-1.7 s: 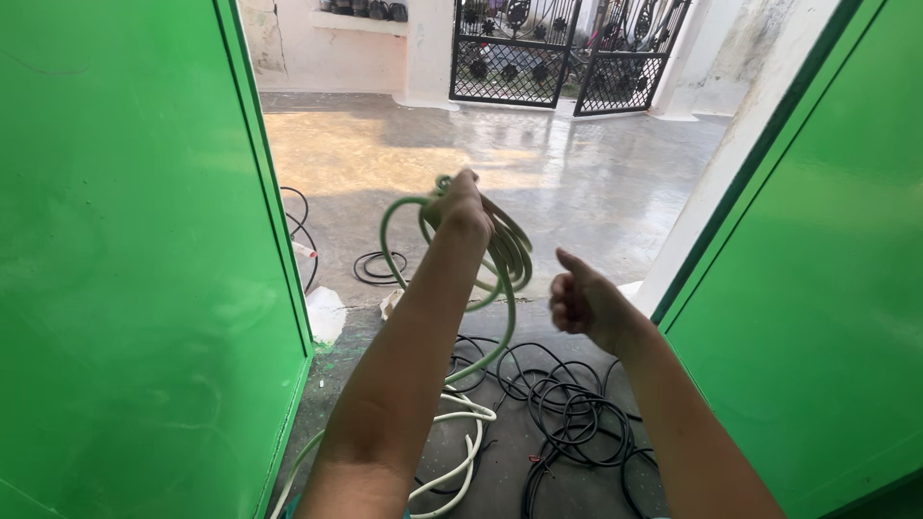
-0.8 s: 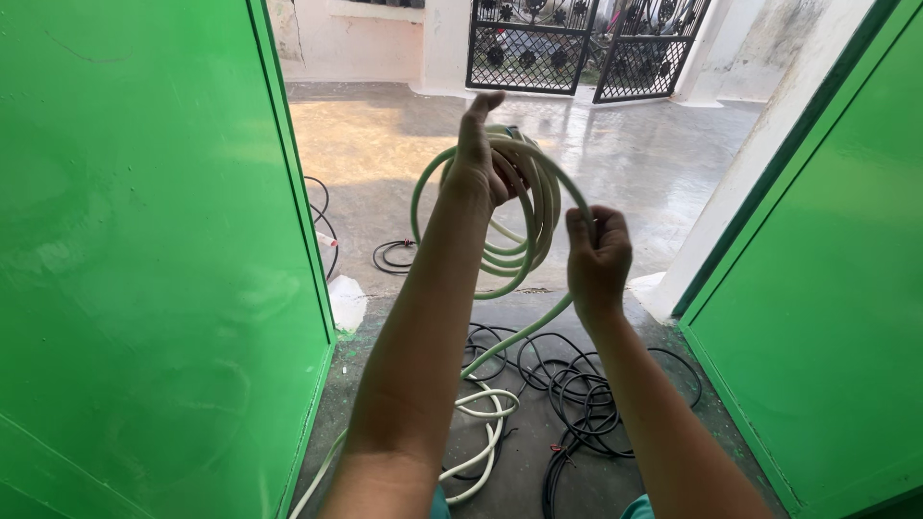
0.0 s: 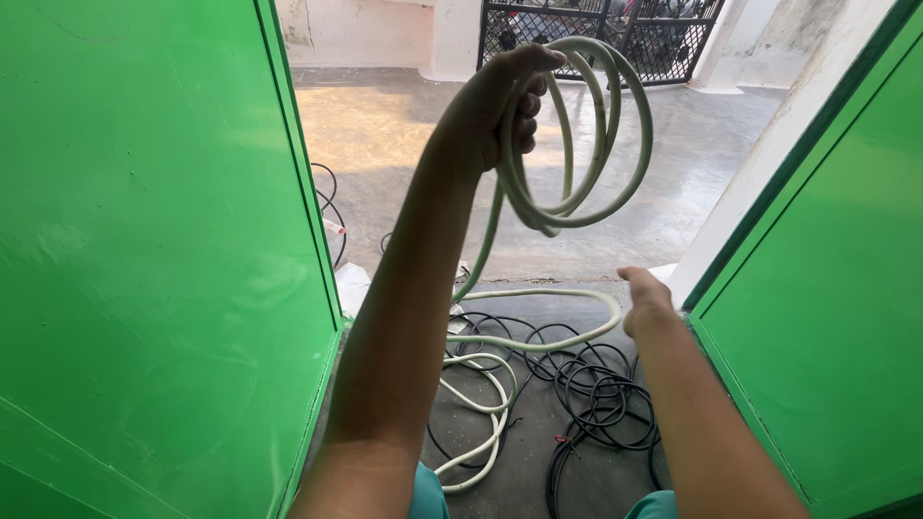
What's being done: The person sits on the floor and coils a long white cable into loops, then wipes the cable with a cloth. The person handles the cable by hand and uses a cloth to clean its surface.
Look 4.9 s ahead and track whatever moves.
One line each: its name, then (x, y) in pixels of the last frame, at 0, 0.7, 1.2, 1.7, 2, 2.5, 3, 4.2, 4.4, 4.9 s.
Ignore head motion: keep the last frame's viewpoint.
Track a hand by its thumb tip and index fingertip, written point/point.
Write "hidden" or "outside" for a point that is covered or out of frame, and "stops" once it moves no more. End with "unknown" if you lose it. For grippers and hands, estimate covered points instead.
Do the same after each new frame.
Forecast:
long white cable: (574, 144) (523, 195) (555, 218) (569, 207) (561, 206) (605, 229) (597, 221) (556, 270) (555, 272) (550, 282)
left hand: (561, 65)/(538, 90) (488, 43)/(490, 78) (505, 72)/(525, 122) (531, 69)/(553, 117) (598, 59)/(597, 115) (590, 199)/(554, 186) (539, 202)/(535, 183) (602, 179)/(573, 213) (586, 174)/(567, 209) (591, 227)/(575, 242)
right hand: (621, 266)/(639, 291) (561, 216)/(564, 247) (645, 174)/(646, 221) (687, 165)/(677, 208) (600, 221)/(611, 202) (636, 234)/(640, 228) (651, 235)/(650, 242) (585, 217)/(608, 188) (594, 212)/(610, 200) (624, 235)/(610, 227)

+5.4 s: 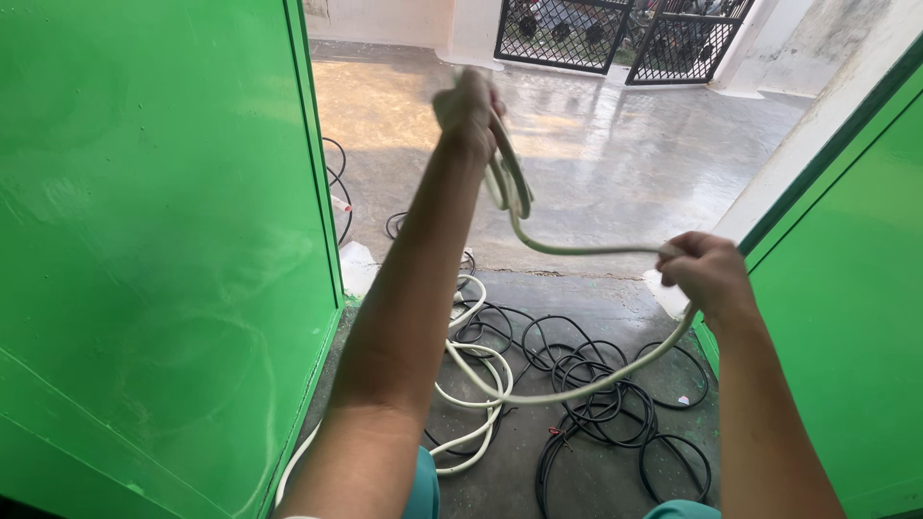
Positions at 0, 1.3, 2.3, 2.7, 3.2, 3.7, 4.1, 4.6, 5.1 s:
long white cable: (519, 216) (604, 182) (556, 212) (553, 240) (573, 187) (595, 192) (605, 191) (616, 187) (612, 178)
left hand: (482, 83)/(489, 91) (565, 112)/(549, 140) (567, 182)/(552, 180) (589, 184)/(569, 197) (600, 89)/(583, 131) (594, 67)/(592, 107) (610, 84)/(603, 110) (583, 66)/(580, 88) (545, 48)/(544, 72)
right hand: (661, 263)/(657, 258) (680, 243)/(688, 237) (740, 188)/(722, 225) (804, 187)/(771, 222) (633, 233)/(617, 246) (656, 214)/(638, 211) (670, 224)/(646, 214) (696, 211)/(671, 182) (711, 212)/(699, 247)

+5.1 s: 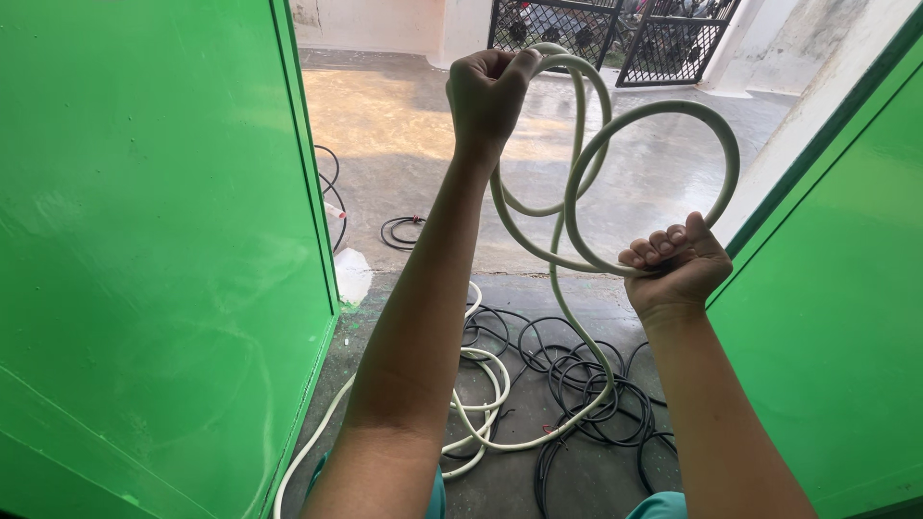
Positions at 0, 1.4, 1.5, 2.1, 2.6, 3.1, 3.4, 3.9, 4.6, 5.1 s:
long white cable: (598, 180) (677, 245) (679, 245) (577, 202) (562, 154) (553, 139) (581, 140) (572, 264) (551, 206) (536, 245)
left hand: (530, 53)/(530, 77) (581, 195)/(533, 247) (588, 203)/(551, 271) (599, 103)/(586, 144) (573, 43)/(550, 93) (531, 37)/(521, 76) (552, 42)/(538, 83) (645, 148)/(621, 176) (538, 76)/(528, 134) (552, 184)/(529, 203)
right hand: (696, 212)/(685, 247) (786, 249)/(739, 270) (774, 263)/(729, 275) (619, 222)/(578, 232) (621, 220)/(551, 238) (614, 200)/(586, 197) (628, 191)/(603, 202) (623, 196)/(605, 231) (593, 227)/(593, 234) (630, 205)/(640, 199)

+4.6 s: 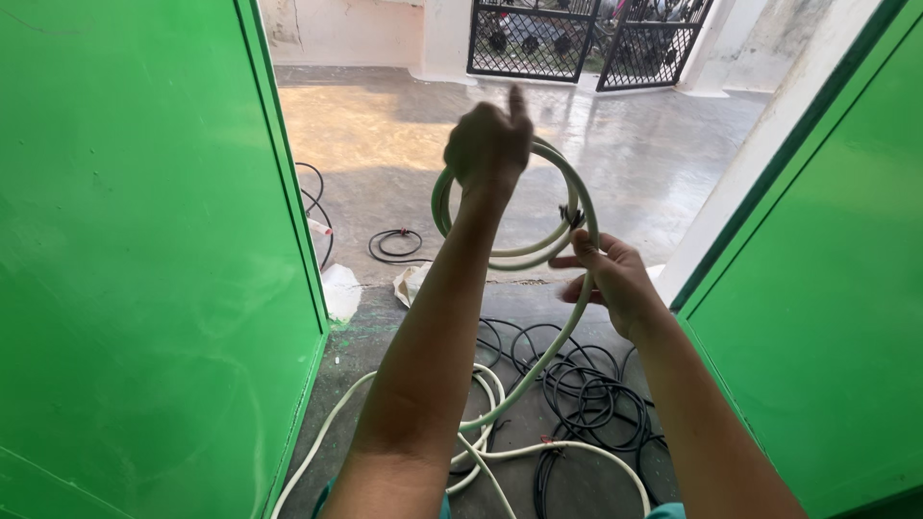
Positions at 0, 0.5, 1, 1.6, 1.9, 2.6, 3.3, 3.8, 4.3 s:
long white cable: (534, 216) (521, 256) (453, 256) (451, 273) (480, 300) (489, 342) (482, 362) (472, 407) (451, 393)
off-white cloth: (411, 284) (411, 284) (411, 284) (411, 284) (411, 284) (411, 284) (445, 236) (540, 262) (529, 322)
left hand: (512, 88)/(506, 146) (534, 193)/(512, 213) (458, 222)/(451, 225) (440, 246)/(425, 241) (469, 269)/(454, 260) (509, 269)/(497, 244) (444, 286)/(431, 282) (553, 251)/(542, 250) (426, 385)/(406, 377)
right hand: (576, 235)/(577, 241) (612, 210)/(622, 204) (592, 248)/(603, 239) (691, 322)/(711, 321) (656, 289)/(671, 292) (498, 311)/(521, 302) (514, 357)/(530, 341) (549, 292)/(558, 292) (535, 320)/(549, 329)

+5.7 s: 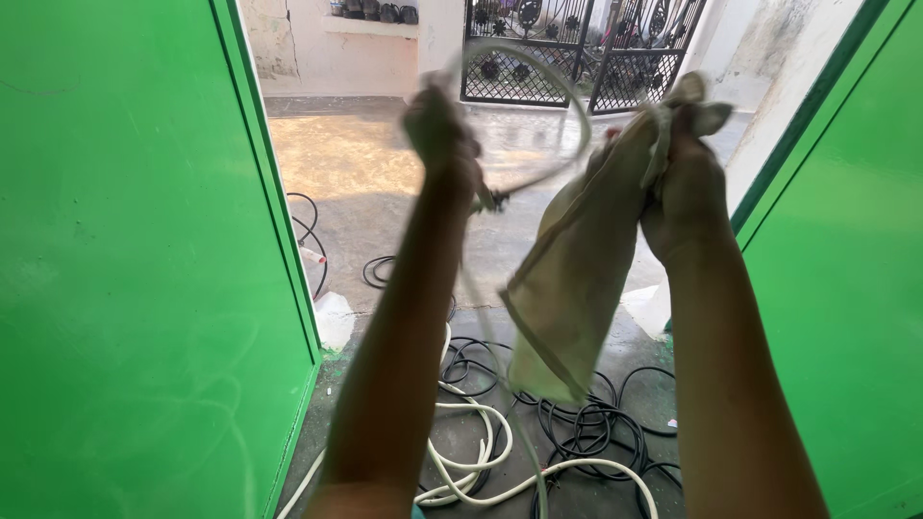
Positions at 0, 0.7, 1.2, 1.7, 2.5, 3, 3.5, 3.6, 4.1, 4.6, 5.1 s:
long white cable: (519, 144) (578, 107) (540, 104) (612, 91) (534, 77) (547, 93) (674, 79) (709, 89) (542, 92) (434, 46) (422, 66)
off-white cloth: (591, 245) (603, 265) (587, 244) (606, 206) (638, 256) (552, 283) (595, 254) (606, 256) (593, 248) (518, 240) (505, 245)
left hand: (444, 86)/(458, 104) (555, 47)/(545, 62) (445, 73)/(482, 72) (542, 50)/(562, 53) outside (468, 41)/(498, 36) (575, 38)/(602, 71) (585, 20)/(606, 64) (558, 31)/(566, 59) (428, 20)/(450, 33) (369, 19)/(408, 45)
right hand: (686, 117)/(644, 115) (655, 47)/(678, 67) (670, 61)/(646, 83) (708, 82)/(701, 94) (719, 60)/(683, 93) (532, 160)/(519, 156) (560, 116)/(584, 108) (562, 132)/(578, 127) (615, 75)/(604, 97) (520, 95)/(493, 114) (491, 122)/(519, 95)

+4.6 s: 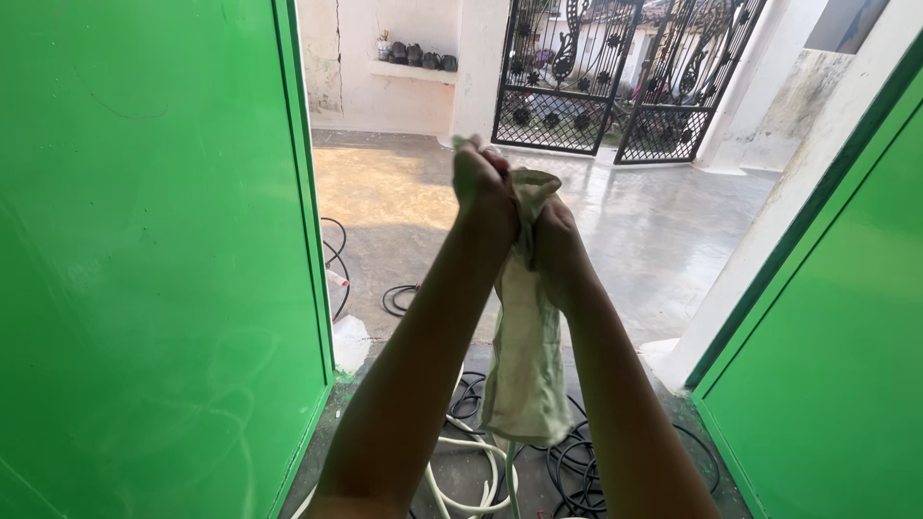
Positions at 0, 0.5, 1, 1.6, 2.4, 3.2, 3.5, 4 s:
long white cable: (483, 159) (479, 175) (489, 181) (452, 210) (534, 213) (507, 182) (480, 141) (491, 201)
off-white cloth: (526, 317) (516, 319) (534, 328) (588, 346) (635, 322) (610, 317) (594, 332) (764, 388)
left hand: (465, 135)/(482, 146) (421, 130)/(450, 152) (417, 139)/(451, 161) (312, 168)/(359, 172) (506, 170)/(483, 191) (564, 150)/(576, 153) (473, 114)/(481, 120) (305, 160)/(313, 155)
right hand: (534, 197)/(510, 209) (510, 216)/(535, 197) (551, 193)/(546, 192) (568, 255)/(569, 261) (695, 160)/(685, 171) (621, 176)/(618, 177) (599, 204)/(576, 216) (749, 263)/(730, 277)

